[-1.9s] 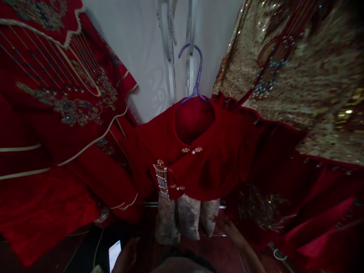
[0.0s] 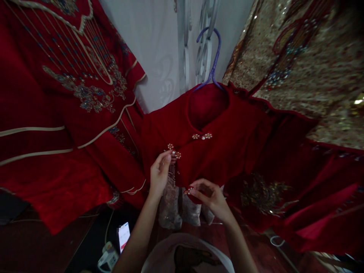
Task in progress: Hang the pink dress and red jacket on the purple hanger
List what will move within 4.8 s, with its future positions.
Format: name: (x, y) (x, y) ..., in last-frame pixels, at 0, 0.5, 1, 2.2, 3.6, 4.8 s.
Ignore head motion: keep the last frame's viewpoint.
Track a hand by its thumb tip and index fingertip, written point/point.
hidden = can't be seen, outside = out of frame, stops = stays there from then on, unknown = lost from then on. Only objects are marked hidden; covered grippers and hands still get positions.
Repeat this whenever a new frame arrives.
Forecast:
short red jacket with pearl clasps: (202, 146) (203, 145) (204, 146) (200, 146) (141, 152) (162, 160)
pink sleeveless dress: (188, 209) (188, 209) (188, 209) (188, 209) (196, 175) (202, 174)
left hand: (172, 157)/(173, 153) (175, 153)/(175, 151) (202, 141)/(204, 131) (190, 127)/(193, 113) (129, 106)/(130, 112) (165, 117)/(168, 116)
right hand: (191, 190)/(190, 187) (192, 194)/(190, 190) (199, 202)/(199, 199) (206, 119)/(212, 104) (240, 101)/(235, 116) (260, 112)/(254, 114)

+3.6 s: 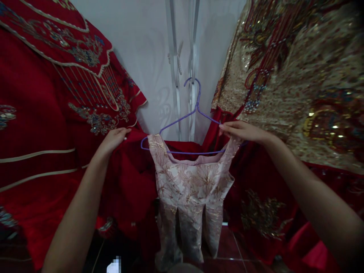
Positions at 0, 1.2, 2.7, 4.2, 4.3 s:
short red jacket with pearl clasps: (139, 171) (160, 179) (181, 222) (171, 199) (172, 199)
pink sleeveless dress: (192, 193) (200, 192) (217, 215) (219, 205) (219, 205)
left hand: (131, 130)/(132, 134) (161, 140)/(164, 138) (211, 187)/(214, 190) (182, 170)/(176, 173) (182, 170)/(177, 173)
right hand: (220, 127)/(220, 137) (238, 134)/(235, 136) (233, 159)/(231, 158) unknown

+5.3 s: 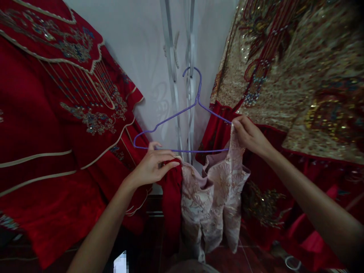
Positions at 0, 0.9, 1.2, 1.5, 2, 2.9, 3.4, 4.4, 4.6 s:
short red jacket with pearl clasps: (172, 197) (137, 186) (142, 182) (144, 184) (155, 185) (153, 138) (176, 137) (188, 135) (188, 134)
pink sleeveless dress: (212, 197) (188, 192) (192, 191) (195, 191) (203, 192) (190, 190) stops
left hand: (176, 165)/(177, 165) (134, 148)/(138, 145) (142, 143)/(146, 142) (150, 144)/(153, 145) (164, 144)/(170, 145) (166, 116)/(166, 122) (176, 116)/(179, 116) (171, 111)/(170, 113) (159, 112)/(159, 114)
right hand: (235, 123)/(233, 126) (231, 123)/(232, 126) (236, 124)/(240, 127) (237, 123)/(241, 126) (236, 120)/(241, 124) (230, 121)/(236, 128) (198, 136)/(198, 142) (219, 129)/(215, 128) (223, 123)/(224, 125)

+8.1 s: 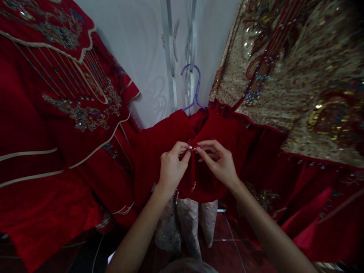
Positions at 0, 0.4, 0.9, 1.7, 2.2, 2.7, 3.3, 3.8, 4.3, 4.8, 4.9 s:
left hand: (191, 151)/(191, 149) (185, 156)/(190, 154) (188, 156)/(189, 154) (180, 161)/(186, 154) (188, 171)/(182, 156) (192, 195)/(196, 188) (169, 167)/(162, 162) (167, 168)/(168, 162) (171, 169)/(170, 166) (185, 201)/(189, 191) (184, 200)/(188, 192)
right hand: (199, 152)/(198, 145) (197, 154)/(194, 148) (193, 154)/(192, 146) (193, 169)/(203, 152) (197, 195)/(199, 190) (203, 196)/(197, 186) (180, 184)/(177, 177) (173, 167)/(171, 163) (177, 166)/(177, 164) (189, 193)/(191, 184) (192, 196)/(195, 190)

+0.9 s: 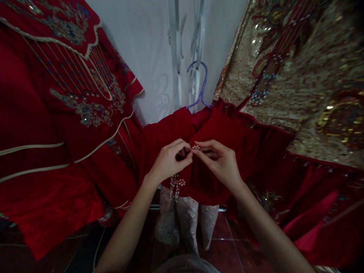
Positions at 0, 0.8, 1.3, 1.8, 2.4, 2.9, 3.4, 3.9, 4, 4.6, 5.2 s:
left hand: (191, 154)/(192, 153) (182, 159)/(189, 152) (191, 169)/(184, 154) (194, 193)/(198, 187) (171, 164)/(165, 159) (170, 166)/(170, 160) (173, 167)/(172, 163) (186, 199)/(191, 189) (185, 198)/(189, 190) (186, 189)/(188, 185) (185, 186)/(186, 185)
right hand: (196, 152)/(195, 145) (196, 168)/(206, 151) (200, 193)/(201, 189) (205, 194)/(200, 185) (182, 181)/(180, 175) (176, 164)/(174, 160) (180, 164)/(180, 162) (191, 191)/(192, 182) (193, 195)/(197, 188) (197, 211)/(206, 201) (194, 191)/(200, 190)

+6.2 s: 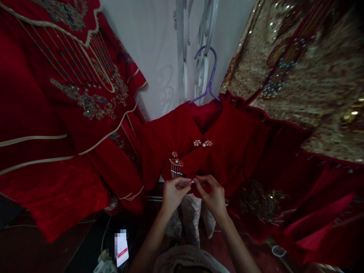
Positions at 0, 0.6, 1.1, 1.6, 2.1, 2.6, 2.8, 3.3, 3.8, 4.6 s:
short red jacket with pearl clasps: (202, 149) (201, 150) (201, 149) (202, 152) (202, 151) (203, 153) (205, 153) (204, 153) (199, 126) (146, 163)
left hand: (189, 185)/(191, 180) (190, 184)/(189, 181) (189, 184)/(188, 184) (178, 162)/(178, 159) (186, 158)/(186, 157) (196, 154)/(196, 151) (207, 148)/(207, 141) (210, 147)/(207, 149) (156, 133)/(154, 139) (148, 110)/(146, 124)
right hand: (196, 180)/(195, 179) (200, 186)/(201, 180) (195, 187)/(196, 184) (200, 197)/(202, 196) (196, 197)/(197, 194) (205, 203)/(204, 195) (212, 204)/(208, 193) (228, 149)/(229, 142) (228, 126)/(239, 119) unknown

